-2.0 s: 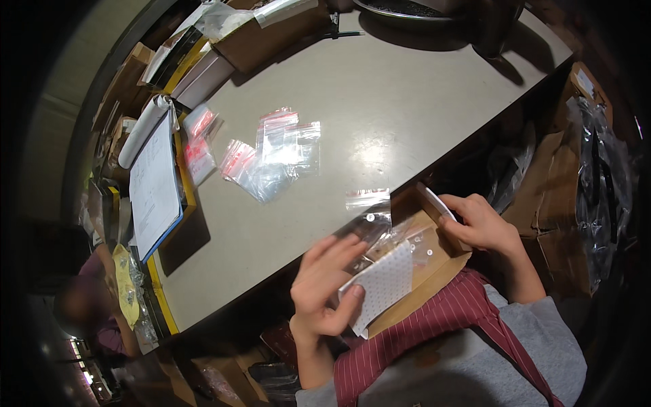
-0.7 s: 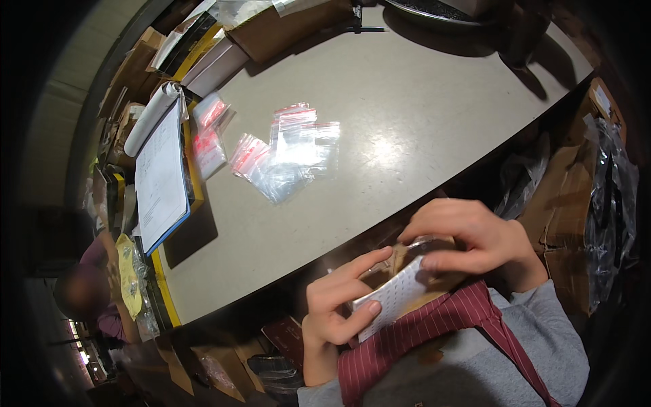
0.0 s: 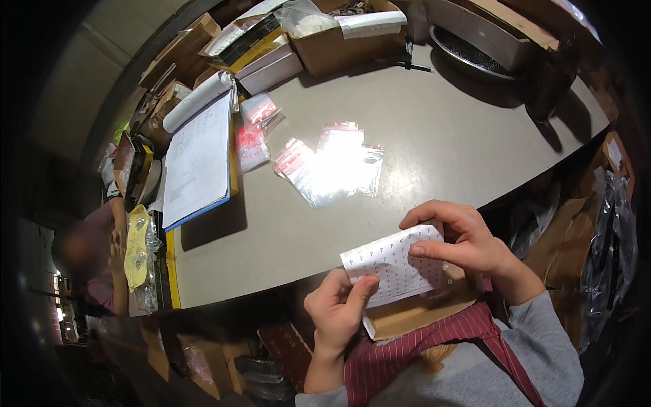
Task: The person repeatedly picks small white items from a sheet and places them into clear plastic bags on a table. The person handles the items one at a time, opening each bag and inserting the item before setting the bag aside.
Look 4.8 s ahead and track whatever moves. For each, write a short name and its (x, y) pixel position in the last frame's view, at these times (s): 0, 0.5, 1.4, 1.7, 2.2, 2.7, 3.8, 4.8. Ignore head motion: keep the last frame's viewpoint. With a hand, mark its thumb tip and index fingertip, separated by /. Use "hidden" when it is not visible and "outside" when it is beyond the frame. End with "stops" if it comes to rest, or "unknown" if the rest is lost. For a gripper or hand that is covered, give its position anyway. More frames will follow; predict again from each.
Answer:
white sticker sheet: (395, 268) (397, 280) (374, 270) (368, 261) (366, 261) (368, 260) (365, 257) (367, 265)
clear zip bag: (367, 170) (367, 170) (367, 170) (367, 170) (388, 164) (414, 147) hidden hidden
clear zip bag: hidden hidden hidden hidden hidden (384, 168) (389, 171) (430, 262)
left hand: (369, 280)/(364, 280) (368, 268)/(361, 258) (359, 241)/(354, 237) (349, 232)/(346, 230) (348, 236)/(347, 235) (352, 243)/(347, 241) (344, 241)/(340, 239) (344, 252)/(338, 249)
right hand: (415, 250)/(406, 226) (408, 252)/(402, 243) (400, 237)/(385, 223) (391, 223)/(383, 213) (407, 149)/(407, 135) (422, 184)/(407, 173) (402, 153)/(397, 146) (445, 249)/(427, 228)

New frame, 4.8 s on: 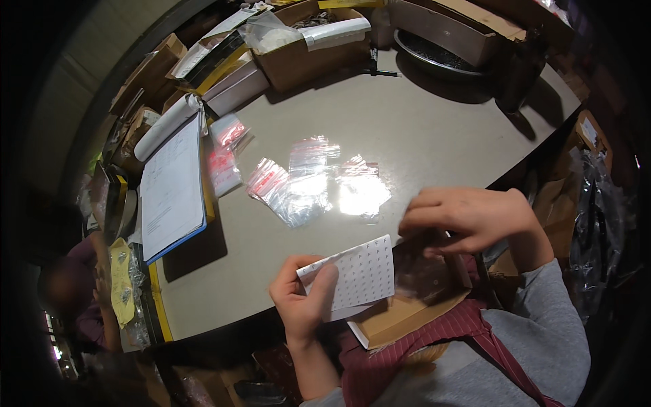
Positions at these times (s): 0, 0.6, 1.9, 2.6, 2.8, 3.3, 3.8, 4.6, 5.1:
white sticker sheet: (354, 277) (354, 279) (361, 307) (380, 289) (382, 294) (384, 300) (355, 277) (347, 270) (346, 264)
clear zip bag: (361, 189) (361, 189) (399, 239) (376, 228) (373, 223) (367, 226) hidden hidden hidden
left hand: (329, 267)/(322, 265) (333, 257)/(327, 260) (333, 293)/(326, 286) (368, 290)/(366, 277) (371, 288)/(368, 273) (368, 295)/(360, 284) (333, 271)/(331, 266) (320, 262)/(318, 248) (318, 261)/(315, 248)
right hand: (430, 252)/(410, 233) (390, 248)/(370, 234) (418, 231)/(420, 228) (417, 229)/(417, 228) (433, 256)/(428, 248) (377, 225)/(370, 211) (400, 247)/(391, 223) (396, 236)/(385, 230) (376, 162)/(382, 147)

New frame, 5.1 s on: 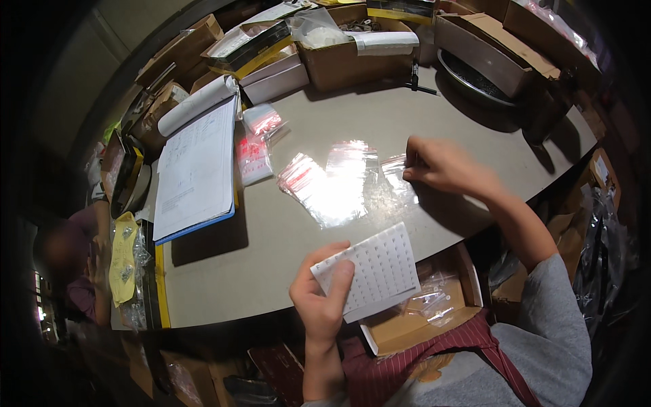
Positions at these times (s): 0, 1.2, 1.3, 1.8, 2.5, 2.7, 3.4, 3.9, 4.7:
white sticker sheet: (372, 272) (376, 276) (377, 272) (395, 274) (428, 273) (428, 273) (426, 284) (423, 281) (384, 277)
clear zip bag: hidden hidden hidden (381, 184) (382, 179) (379, 180) (389, 188) (417, 189) hidden
left hand: (345, 266)/(342, 252) (340, 253)/(352, 251) (340, 252)/(351, 251) (365, 260)/(365, 252) (415, 231)/(408, 228) (413, 233)/(407, 234) (424, 242)/(418, 236) (400, 258)/(400, 251) (352, 258)/(352, 260)
right hand: (407, 176)/(414, 162) (386, 238)/(379, 228) (385, 228)/(380, 218) (411, 190)/(405, 182) (405, 177)/(405, 168) (399, 180)/(402, 170) (407, 186)/(396, 172) (419, 192)/(408, 166) (382, 251)/(371, 236)

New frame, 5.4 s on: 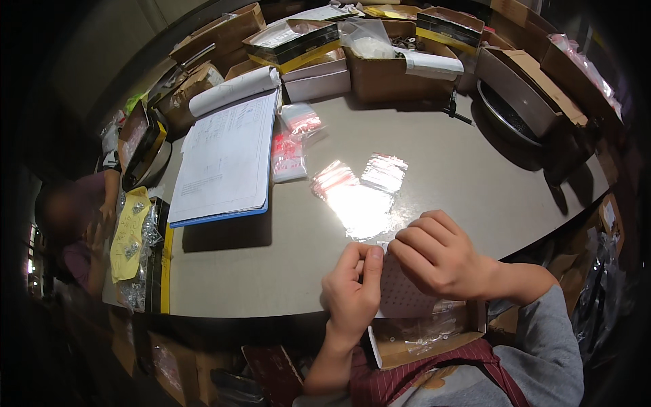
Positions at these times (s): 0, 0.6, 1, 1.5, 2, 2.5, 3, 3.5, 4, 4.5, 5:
white sticker sheet: (404, 288) (415, 284) (441, 301) (440, 302) (439, 304) (439, 305) (440, 306) (438, 305) (439, 307) (442, 299) (430, 301)
clear zip bag: (384, 176) (409, 205) (432, 204) (429, 210) (436, 215) (421, 205) (466, 219) hidden hidden hidden hidden
clear zip bag: hidden hidden hidden hidden hidden hidden (439, 212) (434, 220) (438, 217) (470, 233) hidden
left hand: (374, 248)/(375, 257) (381, 261)/(377, 263) (440, 274)/(439, 267) (436, 273)/(445, 247) (431, 271)/(435, 248) (427, 268)/(431, 253) (425, 269)/(423, 265) (424, 269)/(423, 262) (423, 274)/(434, 247) (421, 268)/(426, 254) (396, 278)/(392, 271)
right hand: (408, 261)/(399, 247) (442, 222)/(439, 212) (457, 210)/(453, 205) (436, 206)/(455, 188) (451, 198)/(452, 199) (426, 205)/(434, 199) (476, 213)/(477, 211) (443, 212)/(437, 200) (443, 193)/(450, 180) (476, 217)/(478, 213) (473, 270)/(466, 251)

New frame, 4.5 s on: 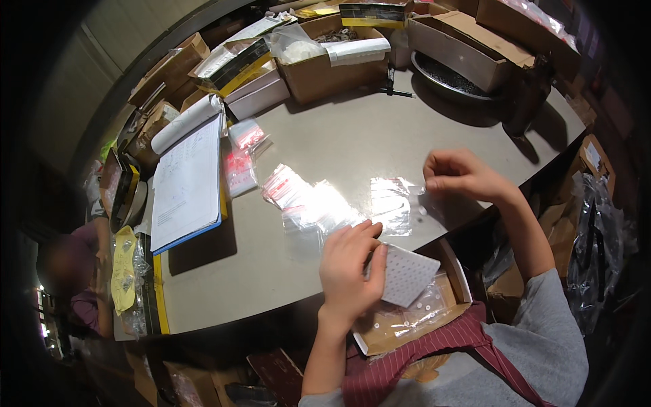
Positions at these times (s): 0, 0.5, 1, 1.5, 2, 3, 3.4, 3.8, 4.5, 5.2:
white sticker sheet: (407, 275) (392, 279) (395, 296) (415, 279) (420, 284) (364, 284) (383, 286) (392, 298) (387, 285) (380, 290)
left hand: (378, 248)/(379, 233) (351, 261)/(348, 256) (367, 263)/(366, 260) (403, 260)/(404, 250) (401, 260)/(401, 255) (317, 284)/(315, 276) (359, 286)/(354, 284) (364, 281)/(361, 275) (360, 281)/(357, 277) (347, 278)/(347, 283)
right hand: (427, 186)/(432, 182) (432, 240)/(419, 222) (396, 266)/(390, 259) (397, 208)/(403, 196) (386, 194)/(389, 186) (398, 274)/(375, 240) (401, 274)/(383, 241) (402, 272)/(392, 258) (406, 270)/(394, 249) (400, 215)/(396, 203)

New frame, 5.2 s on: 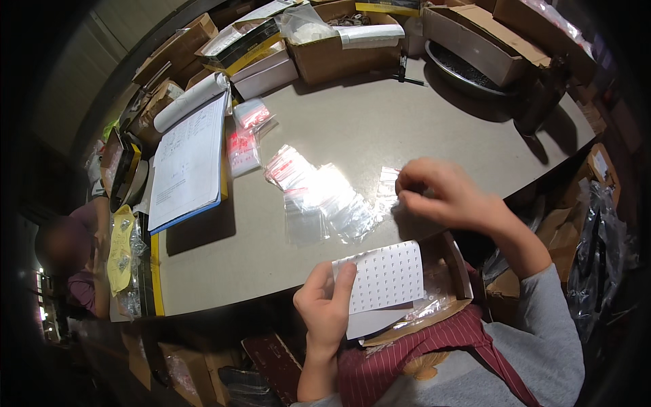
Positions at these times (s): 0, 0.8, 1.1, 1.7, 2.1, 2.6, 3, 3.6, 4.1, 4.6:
white sticker sheet: (381, 280) (347, 291) (343, 291) (361, 283) (384, 288) (388, 296) (406, 285) (395, 286) (404, 285) (400, 284)
clear zip bag: (351, 216) (348, 218) (348, 169) (378, 145) stops
clear zip bag: (304, 220) (304, 220) (304, 220) (346, 195) (373, 206) (360, 203) (367, 203) (370, 195) (357, 192) (373, 187)
clear zip bag: hidden hidden hidden hidden hidden hidden hidden (377, 220) (359, 225) (341, 229)
left hand: (348, 265)/(348, 271) (307, 279)/(309, 276) (300, 283)/(305, 274) (318, 277)/(320, 280) (344, 276)/(345, 277) (347, 284)/(348, 282) (371, 277)/(369, 274) (364, 272)/(365, 261) (378, 265)/(374, 260) (373, 262)/(369, 258)
right hand: (407, 203)/(404, 191) (369, 222)/(353, 209) (369, 211)/(345, 190) (396, 223)/(375, 205) (384, 175)/(376, 168) (364, 182)/(362, 167) (357, 192)/(370, 183) (392, 193)/(365, 170) (375, 197)/(351, 171) (388, 190)/(363, 168)

